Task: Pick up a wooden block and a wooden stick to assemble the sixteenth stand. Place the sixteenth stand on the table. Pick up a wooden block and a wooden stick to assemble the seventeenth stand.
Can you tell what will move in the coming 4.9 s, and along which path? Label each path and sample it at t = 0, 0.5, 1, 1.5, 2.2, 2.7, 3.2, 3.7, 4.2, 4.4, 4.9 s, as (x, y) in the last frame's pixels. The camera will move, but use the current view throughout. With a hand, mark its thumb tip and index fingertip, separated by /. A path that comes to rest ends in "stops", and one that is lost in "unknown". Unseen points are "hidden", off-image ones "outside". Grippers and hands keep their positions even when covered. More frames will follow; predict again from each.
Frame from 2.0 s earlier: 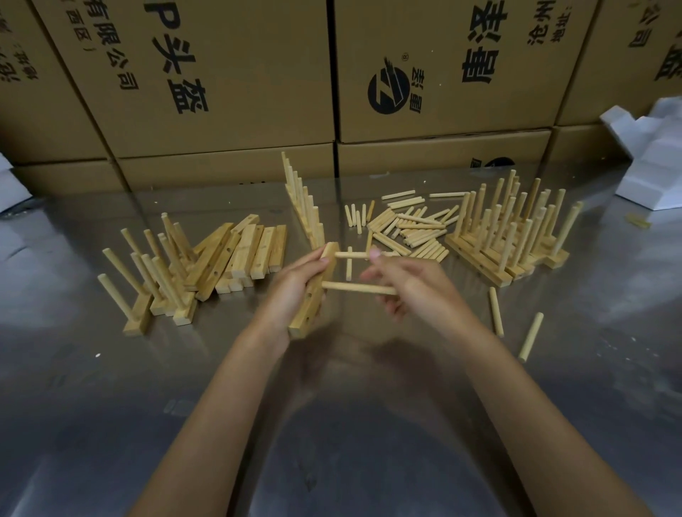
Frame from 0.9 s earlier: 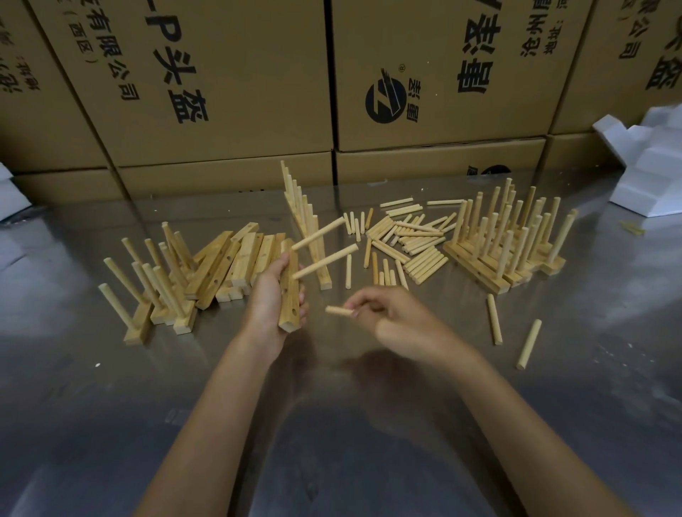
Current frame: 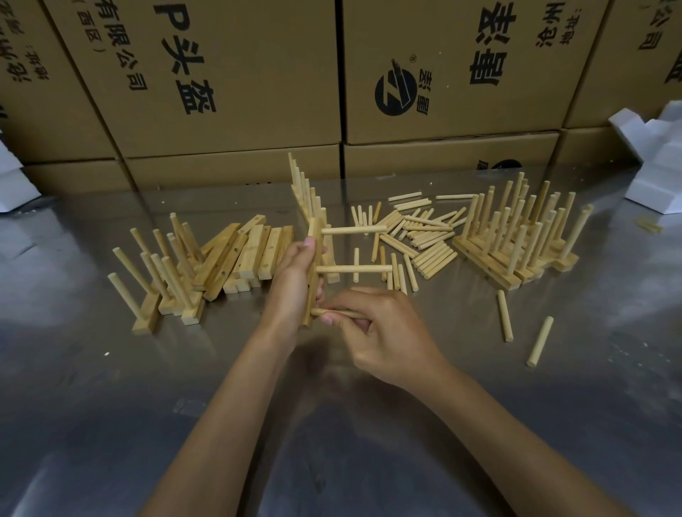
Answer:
wooden block with two pegs fitted: (312, 273) (316, 272) (322, 276) (332, 314) (350, 280) (339, 251) stops
wooden stick: (341, 313) (343, 315) (361, 310) (334, 285) (358, 271) (338, 243) (338, 243) (338, 243) hidden hidden hidden
wooden block with three holes: (253, 250) (253, 250) (253, 250) (253, 250) (253, 250) (253, 250) (241, 244) (242, 216) (401, 267) (376, 293) (367, 303)
wooden stick: (540, 341) (540, 341) (540, 341) (540, 341) (540, 341) (540, 341) (540, 341) (540, 341) (540, 341) (540, 341) (552, 327)
left hand: (308, 237)/(329, 250) (311, 238)/(334, 250) (311, 243)/(336, 253) (333, 285)/(352, 297) (319, 278)/(332, 278) (290, 275)/(294, 263) (246, 274)/(240, 267) (232, 248)/(229, 234) (382, 303)/(378, 262) (387, 282)/(386, 269) (383, 286)/(376, 275)
right hand: (327, 313)/(317, 310) (329, 316)/(320, 315) (336, 309)/(334, 312) (326, 329)/(333, 319) (372, 301)/(363, 287) (370, 296)/(360, 279) (371, 301)/(358, 289) (370, 301)/(358, 289) (415, 236)/(410, 235) (384, 259)/(377, 261) (536, 322)/(549, 307)

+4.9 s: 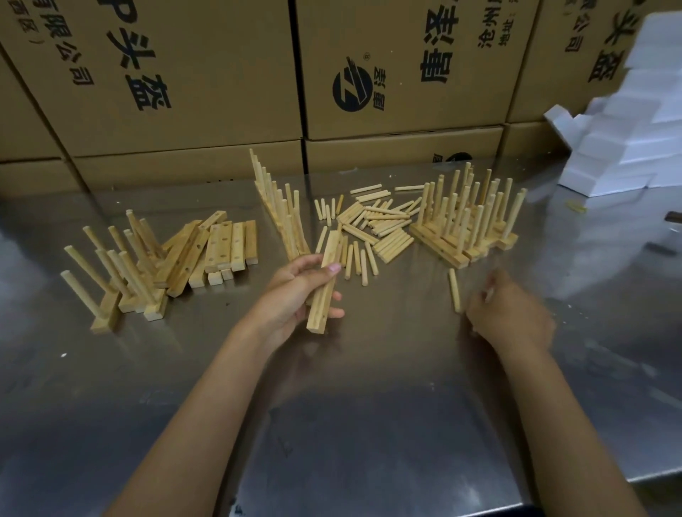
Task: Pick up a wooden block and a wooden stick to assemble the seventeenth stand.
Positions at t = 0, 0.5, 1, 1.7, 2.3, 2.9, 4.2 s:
wooden block with three holes: (326, 282) (322, 293) (313, 296) (322, 301) (313, 297) (298, 290) (306, 290)
wooden stick: (489, 293) (379, 268) (368, 274) (376, 277) (374, 279) (345, 243) (354, 250)
wooden stick: (455, 290) (455, 290) (455, 290) (455, 290) (410, 286) (369, 282) (343, 281)
left hand: (342, 269)/(337, 259) (341, 264)/(359, 256) (337, 263)/(350, 238) (345, 268)/(361, 247) (336, 270)/(343, 270) (310, 254)/(326, 270) (316, 252)/(326, 267)
right hand: (480, 293)/(491, 280) (374, 271)/(363, 263) (359, 272)/(351, 269) (365, 276)/(361, 281) (381, 245)/(374, 264) (371, 267)/(373, 276) (354, 289)/(335, 280)

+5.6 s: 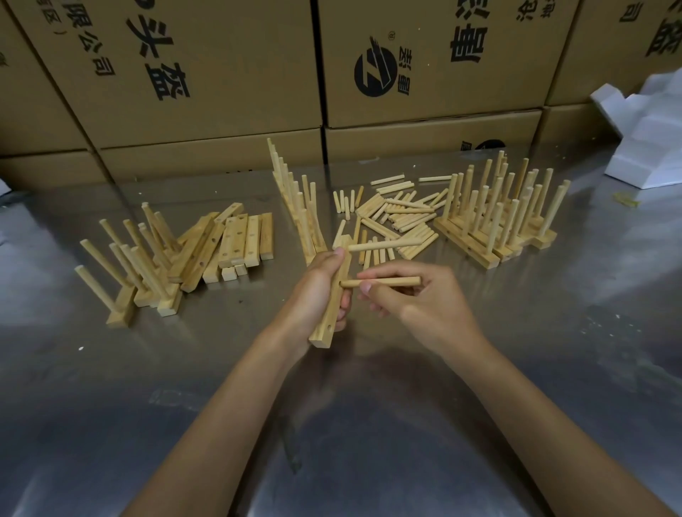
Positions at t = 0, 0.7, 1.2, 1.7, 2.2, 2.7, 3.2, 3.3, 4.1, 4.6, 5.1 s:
wooden block with three holes: (331, 293) (337, 296) (323, 294) (331, 298) (338, 306) (342, 303) (316, 290) (317, 291) (290, 281) stops
wooden stick: (384, 244) (386, 247) (362, 243) (374, 247) (391, 266) (390, 261) (348, 233) (355, 237) (309, 220) (319, 219) (326, 229)
wooden stick: (382, 282) (386, 288) (383, 285) (357, 297) (371, 306) (375, 300) (350, 265) (357, 270) (314, 243) (326, 249) (328, 263)
wooden stick: hidden hidden hidden hidden hidden (390, 254) (390, 254) (388, 252) (366, 258) (312, 292) (321, 302)
left hand: (340, 251)/(355, 268) (342, 253)/(354, 265) (323, 254)/(340, 273) (336, 256)/(352, 270) (349, 262)/(357, 282) (348, 259)/(357, 276) (313, 252)/(338, 266) (318, 252)/(339, 267) (287, 249)/(310, 259) (286, 241)/(310, 252) (288, 240)/(309, 249)
right hand: (365, 287)/(357, 280) (371, 287)/(362, 285) (369, 294)/(364, 282) (358, 304)/(345, 296) (369, 304)/(355, 313) (363, 300)/(356, 303) (396, 263)/(397, 272) (388, 262)/(396, 273) (391, 265)/(371, 260) (332, 288)/(308, 282) (316, 306)/(306, 304)

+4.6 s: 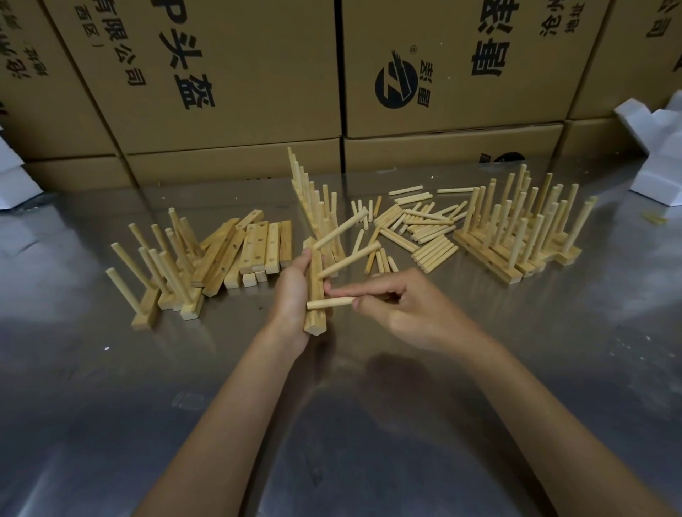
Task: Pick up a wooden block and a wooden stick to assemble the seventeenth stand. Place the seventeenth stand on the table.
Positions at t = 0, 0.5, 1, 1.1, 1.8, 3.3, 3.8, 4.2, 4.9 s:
wooden block with three holes: (314, 287) (312, 289) (313, 283) (312, 281) (304, 281) (365, 289) (348, 283) (339, 261) (339, 249)
wooden stick: (341, 229) (348, 239) (349, 231) (347, 229) (326, 225) (348, 242) (340, 233) (336, 225) (336, 218)
wooden stick: (350, 260) (351, 274) (354, 272) (354, 268) (340, 256) (373, 257) (353, 252) (341, 238) (338, 232)
wooden stick: (336, 303) (345, 313) (348, 316) (347, 314) (351, 294) (398, 277) (363, 277) (343, 248) (340, 238)
wooden block with three holes: (273, 247) (273, 247) (273, 247) (273, 247) (273, 247) (273, 247) (273, 247) (273, 247) (261, 224)
left hand: (308, 250)/(332, 261) (310, 249)/(330, 258) (302, 239)/(319, 248) (302, 237)/(317, 247) (286, 246)/(304, 247) (308, 273)/(317, 272) (288, 266)/(295, 262) (259, 268)/(257, 262) (266, 230)/(256, 209)
right hand: (355, 299)/(331, 292) (339, 316)/(329, 314) (340, 315)/(327, 319) (342, 313)/(330, 318) (359, 296)/(360, 284) (376, 311)/(399, 313) (357, 320)/(367, 310) (350, 272)/(353, 275) (362, 281)/(358, 299)

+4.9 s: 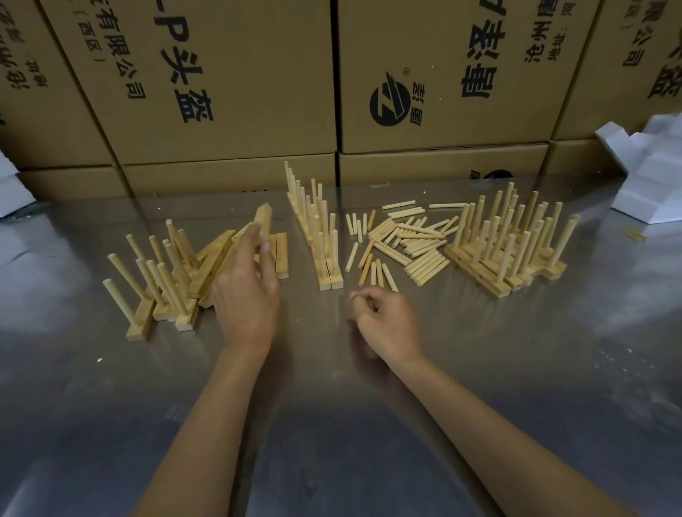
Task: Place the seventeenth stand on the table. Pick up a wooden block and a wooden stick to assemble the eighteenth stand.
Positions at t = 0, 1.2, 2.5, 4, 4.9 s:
wooden block with three holes: (259, 237) (348, 303) (329, 319) (298, 309) (322, 311)
wooden stick: (389, 277) (391, 282) (376, 285) (335, 255) (364, 257)
wooden stick: (379, 274) (379, 274) hidden (385, 294) (350, 301)
left hand: (263, 243)/(254, 223) (350, 280)/(354, 276) (347, 270)/(362, 256) (317, 279)/(337, 286) (333, 272)/(346, 293)
right hand: (356, 293)/(352, 311) (399, 295)/(396, 288) (372, 283)/(372, 297) (378, 301)/(383, 284) (349, 306)/(335, 298)

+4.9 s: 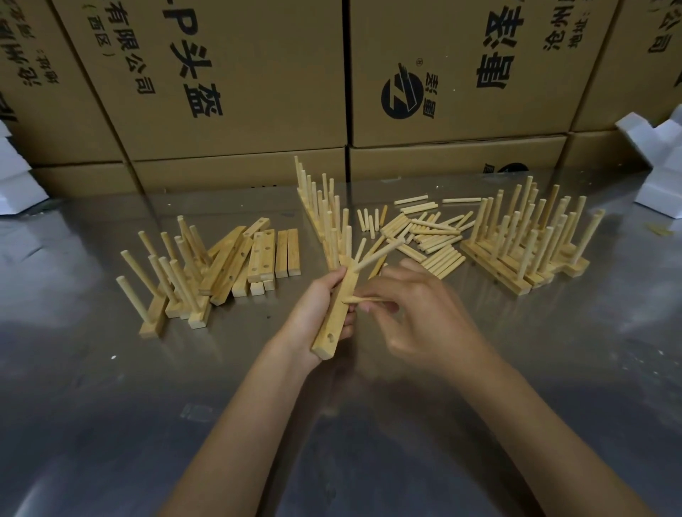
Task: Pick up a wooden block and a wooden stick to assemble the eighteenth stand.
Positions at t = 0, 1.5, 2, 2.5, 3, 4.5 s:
wooden block with three holes: (337, 309) (320, 299) (319, 301) (323, 305) (329, 313) (362, 322)
wooden stick: (379, 254) (339, 236) (340, 238) (344, 244) (357, 254) (354, 265)
wooden stick: (368, 300) (334, 261) (334, 260) (337, 264) (359, 279) (359, 285)
wooden stick: hidden (384, 278) (382, 275) (387, 281) (361, 311) (365, 313)
left hand: (348, 269)/(362, 290) (325, 277)/(348, 279) (324, 277)/(347, 280) (331, 279)/(349, 282) (326, 274)/(347, 287) (327, 296)/(334, 309)
right hand: (366, 305)/(351, 296) (378, 304)/(379, 303) (403, 291)/(402, 291) (356, 299)/(358, 296) (332, 331)/(334, 335) (358, 362)/(362, 338)

